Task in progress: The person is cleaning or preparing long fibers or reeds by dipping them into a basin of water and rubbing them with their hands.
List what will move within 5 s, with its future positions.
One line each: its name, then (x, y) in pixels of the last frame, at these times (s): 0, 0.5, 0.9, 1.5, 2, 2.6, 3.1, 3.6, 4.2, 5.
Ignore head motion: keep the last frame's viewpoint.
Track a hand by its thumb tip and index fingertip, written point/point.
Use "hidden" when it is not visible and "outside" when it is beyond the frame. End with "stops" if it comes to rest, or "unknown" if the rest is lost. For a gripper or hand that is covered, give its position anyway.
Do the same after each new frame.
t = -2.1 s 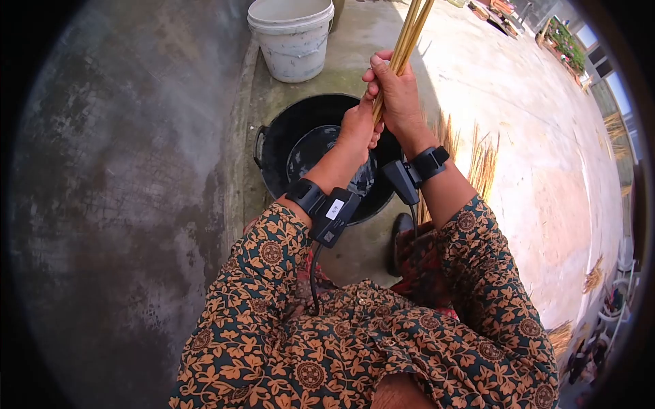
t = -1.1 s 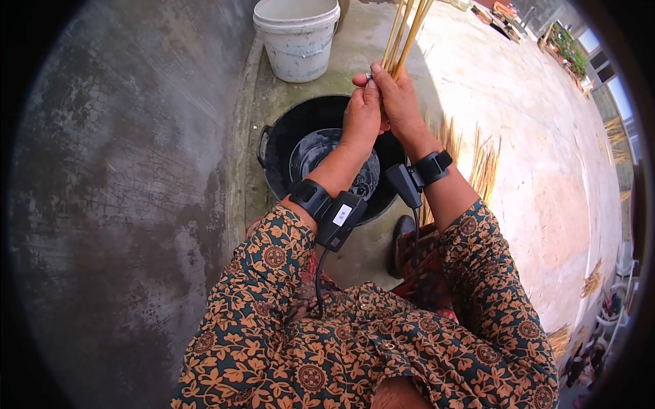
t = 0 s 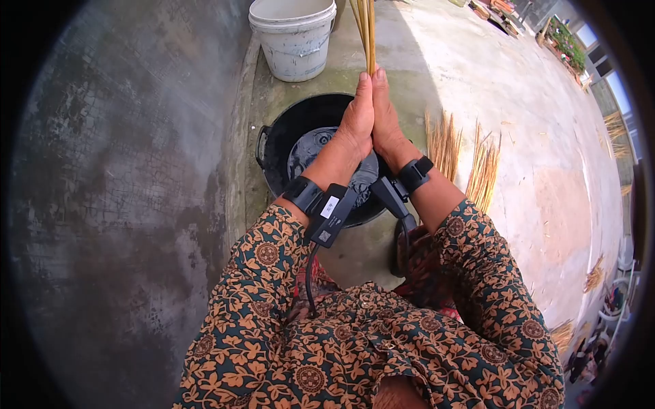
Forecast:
bundle of golden reed stalks: (370, 70) (375, 75) (371, 77) (430, 74) (350, 87) (379, 78) (423, 71) (436, 83) (434, 78) (364, 82)
left hand: (363, 72)/(385, 74) (374, 80)/(384, 75) (376, 80)/(382, 82) (383, 111)/(376, 104) (333, 65)/(359, 63) (377, 68)/(380, 67) (388, 112)/(377, 74) (353, 111)/(350, 105) (408, 114)/(409, 88) (340, 55)/(365, 53)
right hand: (384, 71)/(359, 77) (389, 77)/(375, 67) (386, 77)/(378, 65) (447, 39)/(434, 43) (331, 84)/(338, 58) (364, 63)/(351, 51) (434, 44)/(416, 63) (480, 58)/(466, 62) (457, 42)/(436, 63) (359, 75)/(347, 46)

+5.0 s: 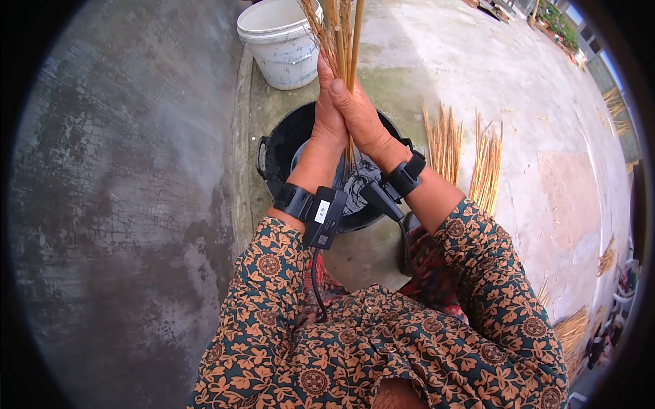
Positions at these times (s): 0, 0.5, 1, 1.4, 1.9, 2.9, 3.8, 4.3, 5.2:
bundle of golden reed stalks: (346, 86) (343, 90) (364, 82) (358, 90) (339, 95) (363, 98) (348, 111) (353, 103) (379, 106)
left hand: (318, 62)/(346, 56) (319, 63)/(345, 57) (348, 67)/(365, 61) (329, 61)/(358, 54) (313, 61)/(332, 50) (338, 57)/(369, 44) (309, 52)/(343, 41) (321, 56)/(345, 38) (359, 58)/(378, 42)
right hand: (334, 81)/(325, 52) (351, 61)/(331, 57) (366, 53)/(343, 49) (364, 57)/(338, 49) (344, 68)/(323, 59) (364, 51)/(348, 39) (352, 55)/(321, 59) (357, 47)/(326, 41) (376, 45)/(354, 35)

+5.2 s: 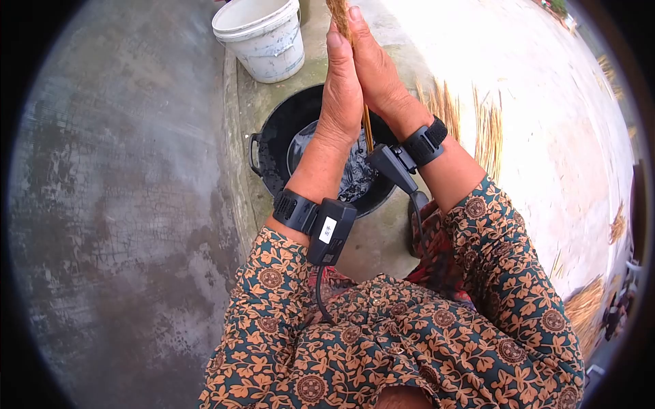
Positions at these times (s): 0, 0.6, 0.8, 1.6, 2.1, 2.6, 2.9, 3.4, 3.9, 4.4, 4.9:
bundle of golden reed stalks: (360, 86) (337, 95) (347, 96) (355, 104) (355, 102) (356, 100) (353, 99) (356, 99) (329, 103) (323, 100) (335, 99)
left hand: (325, 36)/(349, 17) (292, 43)/(331, 30) (300, 43)/(336, 29) (319, 53)/(352, 42) (303, 56)/(341, 55) (323, 58)/(358, 55) (322, 59)/(353, 55) (326, 60)/(353, 53) (294, 66)/(326, 65) (301, 60)/(312, 57) (303, 66)/(332, 58)
right hand: (344, 19)/(322, 15) (328, 33)/(308, 47) (346, 29)/(313, 40) (358, 37)/(321, 54) (355, 46)/(322, 56) (359, 46)/(324, 64) (356, 47)/(322, 57) (372, 43)/(335, 49) (333, 60)/(303, 73) (327, 56)/(292, 77) (345, 51)/(315, 65)

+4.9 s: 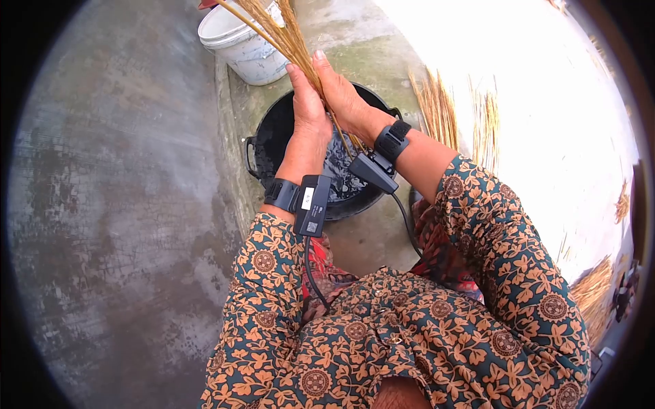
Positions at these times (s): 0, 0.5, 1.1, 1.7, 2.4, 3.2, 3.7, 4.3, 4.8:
bundle of golden reed stalks: (322, 96) (322, 88) (316, 90) (305, 102) (316, 84) (309, 81) (306, 82) (306, 87) (316, 84)
left hand: (286, 67)/(315, 55) (290, 62)/(319, 52) (283, 63)/(317, 54) (259, 67)/(290, 51) (301, 63)/(303, 61) (316, 72)/(309, 70) (312, 71)/(301, 62) (314, 74)/(311, 68) (283, 71)/(298, 63)
right hand: (325, 48)/(299, 65) (322, 44)/(295, 52) (316, 48)/(288, 61) (292, 61)/(281, 64) (294, 54)/(295, 59) (286, 71)/(285, 65) (282, 72)/(281, 58) (288, 73)/(285, 65) (290, 64)/(282, 70)

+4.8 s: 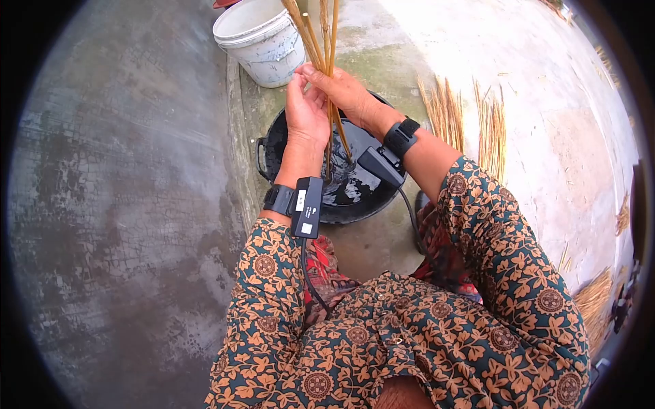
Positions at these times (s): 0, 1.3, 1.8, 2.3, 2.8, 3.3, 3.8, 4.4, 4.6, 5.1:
bundle of golden reed stalks: (330, 90) (347, 91) (320, 100) (299, 111) (327, 97) (328, 105) (305, 108) (297, 127) (301, 134) (301, 110)
left hand: (297, 76)/(312, 68) (334, 106)/(325, 97) (287, 100)/(307, 98) (289, 96)/(307, 90) (317, 88)/(328, 89) (345, 98)/(339, 92) (326, 101)/(327, 102) (314, 114)/(315, 119) (315, 119)/(313, 126) (311, 99)/(314, 102)
right hand: (305, 69)/(296, 74) (331, 92)/(330, 95) (304, 106)/(299, 107) (286, 118)/(288, 100) (309, 96)/(305, 92) (323, 119)/(315, 114) (362, 129)/(362, 126) (385, 153)/(383, 153) (382, 165)/(379, 167) (284, 86)/(285, 100)

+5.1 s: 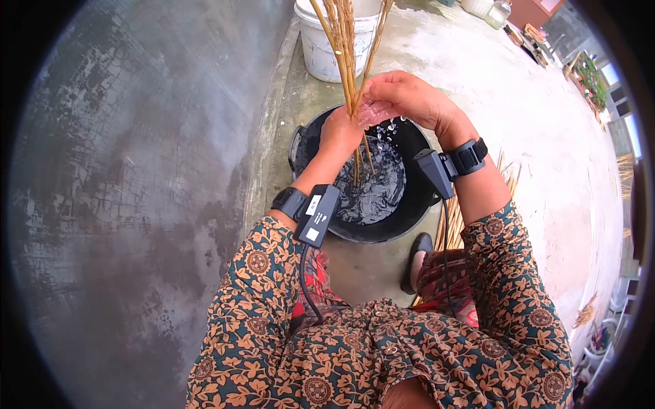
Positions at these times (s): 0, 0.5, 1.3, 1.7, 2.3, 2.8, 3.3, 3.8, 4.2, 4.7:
bundle of golden reed stalks: (353, 112) (376, 109) (397, 109) (393, 115) (375, 112) (361, 119) (361, 124) (371, 100) (388, 95) (404, 100)
left hand: (368, 107)/(366, 109) (385, 108)/(383, 99) (414, 121)/(407, 99) (405, 123)/(402, 114) (394, 112)/(387, 112) (374, 118)/(369, 123) (374, 123)/(366, 126) (381, 103)/(380, 93) (397, 94)/(390, 94) (423, 87)/(418, 91)
right hand: (366, 86)/(358, 99) (380, 116)/(383, 81) (382, 105)/(393, 98) (392, 101)/(402, 96) (395, 100)/(401, 69) (389, 171)/(387, 173) (379, 179)/(376, 180) (385, 76)/(376, 87) (416, 130)/(427, 102) (394, 131)/(393, 121)

